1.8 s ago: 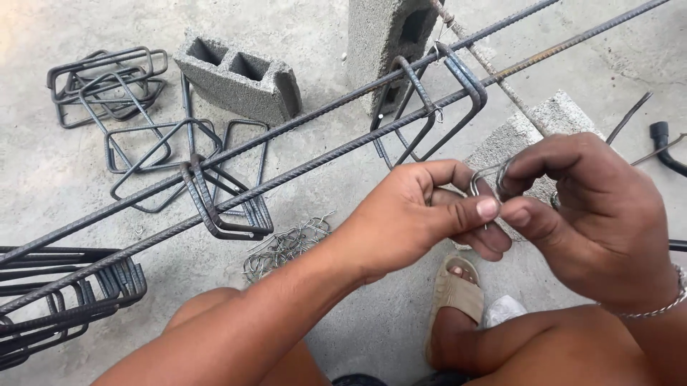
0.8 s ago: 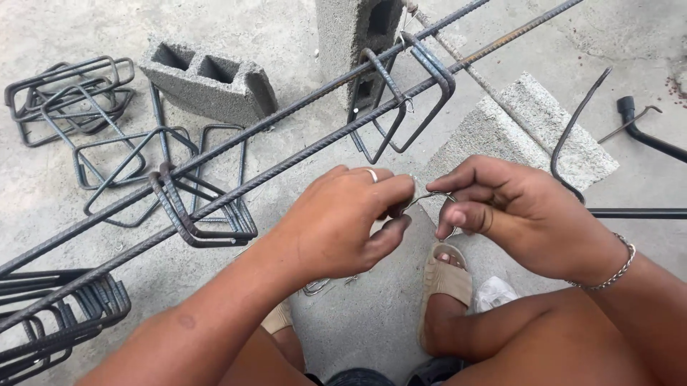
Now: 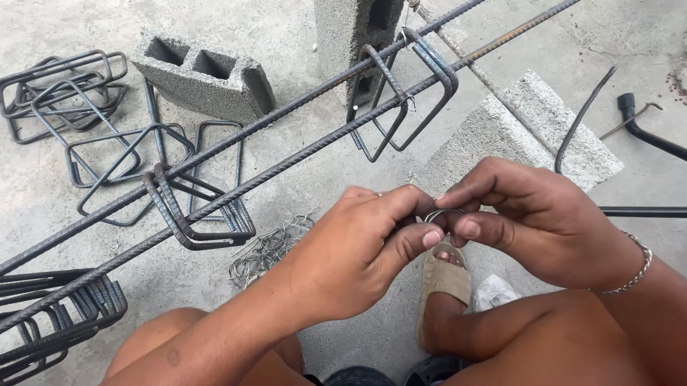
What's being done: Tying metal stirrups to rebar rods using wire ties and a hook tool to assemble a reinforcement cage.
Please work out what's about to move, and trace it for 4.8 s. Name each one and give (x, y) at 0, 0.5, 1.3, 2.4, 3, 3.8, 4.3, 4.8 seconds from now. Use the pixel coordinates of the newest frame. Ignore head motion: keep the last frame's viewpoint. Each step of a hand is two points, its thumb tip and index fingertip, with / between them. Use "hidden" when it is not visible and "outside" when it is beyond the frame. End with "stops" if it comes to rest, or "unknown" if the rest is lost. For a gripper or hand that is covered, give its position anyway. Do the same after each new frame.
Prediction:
thin tie wire: (435, 214) (442, 209) (423, 215) (427, 192) (448, 193) (440, 177) (445, 183) (439, 190)
left hand: (442, 231)/(433, 239) (432, 222)/(412, 236) (396, 223)/(399, 224) (428, 208)/(418, 192) (424, 219)/(435, 195) (420, 201)/(425, 210) (424, 220)/(420, 221) (408, 220)/(412, 221)
right hand: (466, 230)/(446, 211) (466, 236)/(442, 210) (457, 246)/(449, 232) (437, 190)/(433, 204) (459, 192)/(457, 204) (473, 167)/(458, 148) (440, 194)/(420, 173) (458, 208)/(421, 174)

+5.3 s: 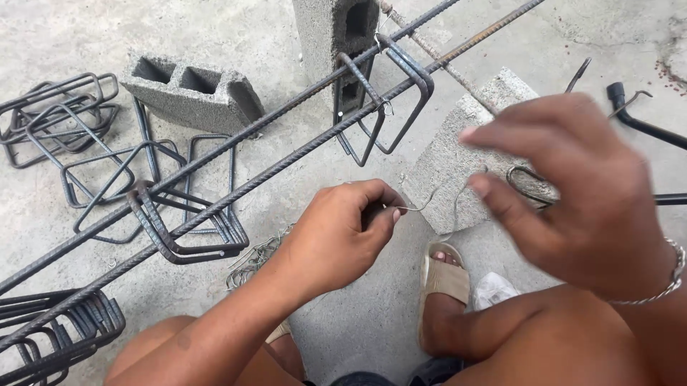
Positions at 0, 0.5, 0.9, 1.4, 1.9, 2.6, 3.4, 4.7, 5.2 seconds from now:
thin tie wire: (432, 198) (419, 217) (425, 237) (419, 206) (428, 212) (429, 219) (426, 221) (427, 217) (427, 204)
left hand: (390, 215)/(401, 220) (393, 229)/(389, 223) (397, 256)/(396, 248) (377, 229)/(387, 218) (413, 235)/(403, 188) (387, 265)/(390, 250) (376, 249)/(374, 236) (417, 254)/(421, 229) (404, 228)/(418, 243)
right hand: (472, 176)/(475, 140) (452, 223)/(438, 217) (441, 250)/(438, 237) (436, 210)/(447, 204) (446, 211)/(418, 173) (456, 240)/(434, 210) (443, 230)/(432, 176) (452, 213)/(439, 213) (467, 213)/(441, 192)

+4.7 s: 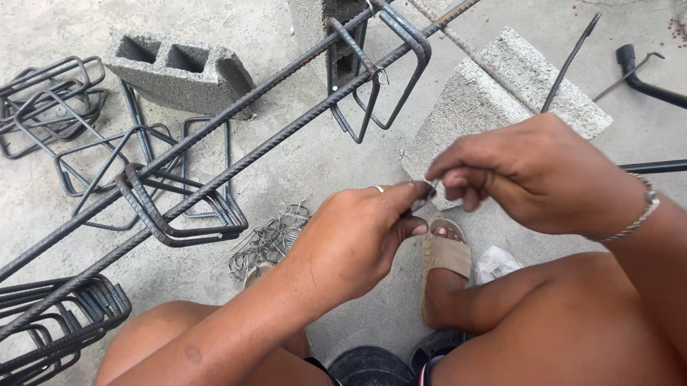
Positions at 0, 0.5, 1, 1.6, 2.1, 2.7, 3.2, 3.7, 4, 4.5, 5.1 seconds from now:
thin tie wire: (427, 188) (427, 174) (430, 194) (432, 197) (420, 179) (389, 129) (396, 121) (391, 123) (406, 72) (408, 66) (406, 59)
rebar hook tool with loop handle: (555, 86) (555, 86) (555, 86) (555, 86) (555, 86) (551, 87) outside (592, 5) outside outside outside
left hand: (416, 227)/(421, 201) (403, 200)/(418, 215) (426, 203)/(442, 223) (431, 213)/(431, 220) (412, 206)/(422, 217) (383, 153)/(395, 161) (377, 149)/(394, 157) (388, 139)/(396, 142) (402, 96)/(406, 91) (398, 88)/(405, 80) (392, 93)/(402, 94)
right hand: (453, 183)/(440, 183) (470, 182)/(442, 162) (433, 165)/(422, 170) (429, 170)/(415, 152) (435, 154)/(418, 126) (519, 178)/(535, 113) (624, 73)/(617, 56) outside outside outside outside

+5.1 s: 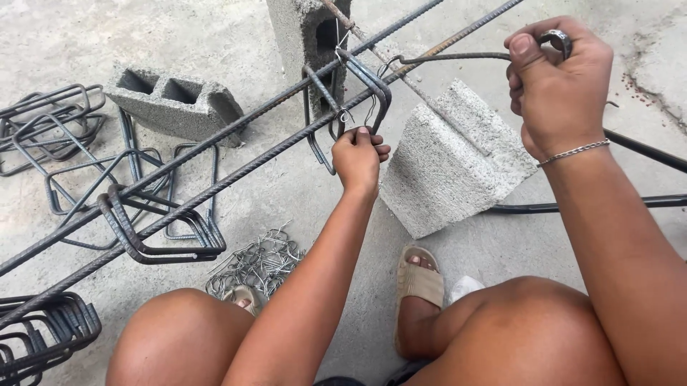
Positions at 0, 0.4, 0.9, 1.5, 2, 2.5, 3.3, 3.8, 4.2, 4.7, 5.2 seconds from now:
thin tie wire: (374, 101) (375, 93) (385, 92) (394, 78) hidden hidden hidden hidden (392, 73) hidden hidden
rebar hook tool with loop handle: (488, 56) (478, 55) (413, 137) (464, 110) (403, 147) (380, 160) (380, 160) (392, 133) (446, 86) (380, 127) (371, 145)
left hand: (361, 130)/(371, 131) (364, 127)/(373, 124) (385, 122)/(393, 119) (378, 102)/(377, 98) (376, 75)/(369, 79) (379, 75)/(384, 73) (350, 89)/(385, 76) (376, 109)/(388, 74) (379, 107)/(387, 70) (382, 102)/(393, 69) (374, 88)/(390, 65)
right hand: (513, 38)/(516, 38) (500, 33)/(501, 39) (413, 197)/(420, 183) (476, 150)/(465, 140) (401, 227)/(404, 214) (373, 244)/(374, 223) (382, 232)/(379, 210) (368, 204)/(354, 132) (475, 165)/(455, 72) (385, 187)/(356, 179) (421, 196)/(404, 175)

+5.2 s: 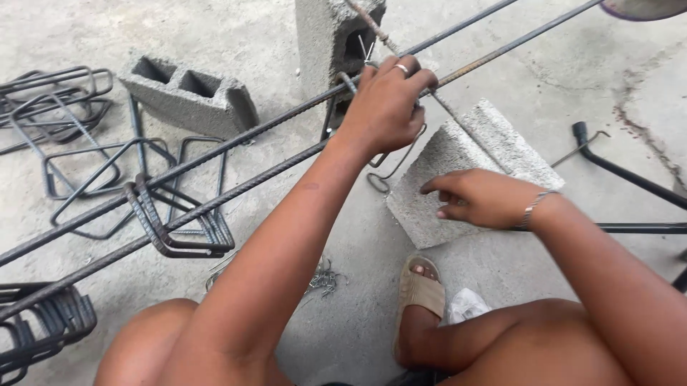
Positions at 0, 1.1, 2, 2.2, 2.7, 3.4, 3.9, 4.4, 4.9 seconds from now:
rebar hook tool with loop handle: (399, 161) (391, 190) (401, 266) (431, 272) (425, 274) (428, 264) (416, 259) (408, 266) (428, 222)
left hand: (411, 106)/(430, 86) (379, 194)/(380, 189) (388, 224)/(384, 227) (364, 212)/(366, 222) (273, 292)/(277, 282) (254, 305)/(256, 282) (257, 295)/(250, 279) (256, 276)/(260, 265) (250, 276)/(282, 276)
right hand: (446, 215)/(428, 192) (453, 196)/(449, 154) (394, 270)/(380, 186) (403, 257)/(372, 215) (430, 270)/(420, 262) (432, 256)/(424, 249) (415, 255)/(407, 248) (400, 266)/(396, 261) (453, 264)/(408, 238)

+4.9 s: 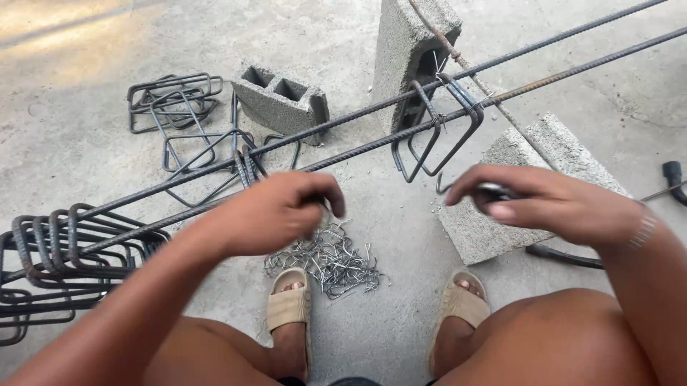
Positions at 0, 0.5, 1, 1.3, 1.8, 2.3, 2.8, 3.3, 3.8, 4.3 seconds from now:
rebar hook tool with loop handle: (472, 189) (542, 150) (533, 142) (534, 138) (534, 122) (531, 125) (552, 135) (545, 148) (552, 144) (557, 138)
rectangular steel stirrup: (255, 172) (255, 172) (265, 197) (273, 193) (366, 156) (365, 152) (381, 140) (360, 161) (370, 138) (365, 154)
left hand: (313, 211)/(337, 220) (234, 137)/(244, 141) (246, 191)/(251, 186) (262, 169)/(262, 171) (355, 135)/(349, 133) (382, 124)/(381, 118) (383, 145)/(385, 119) (405, 123)/(409, 92) (422, 122)/(417, 105) (413, 129)/(394, 77)
right hand: (496, 211)/(453, 201) (493, 197)/(498, 187) (505, 196)/(505, 182) (504, 191)/(501, 177) (513, 161)/(505, 153) (530, 178)/(511, 168) (542, 190)/(543, 188) (532, 212)/(537, 211) (535, 205)/(536, 201) (537, 201)/(541, 198)

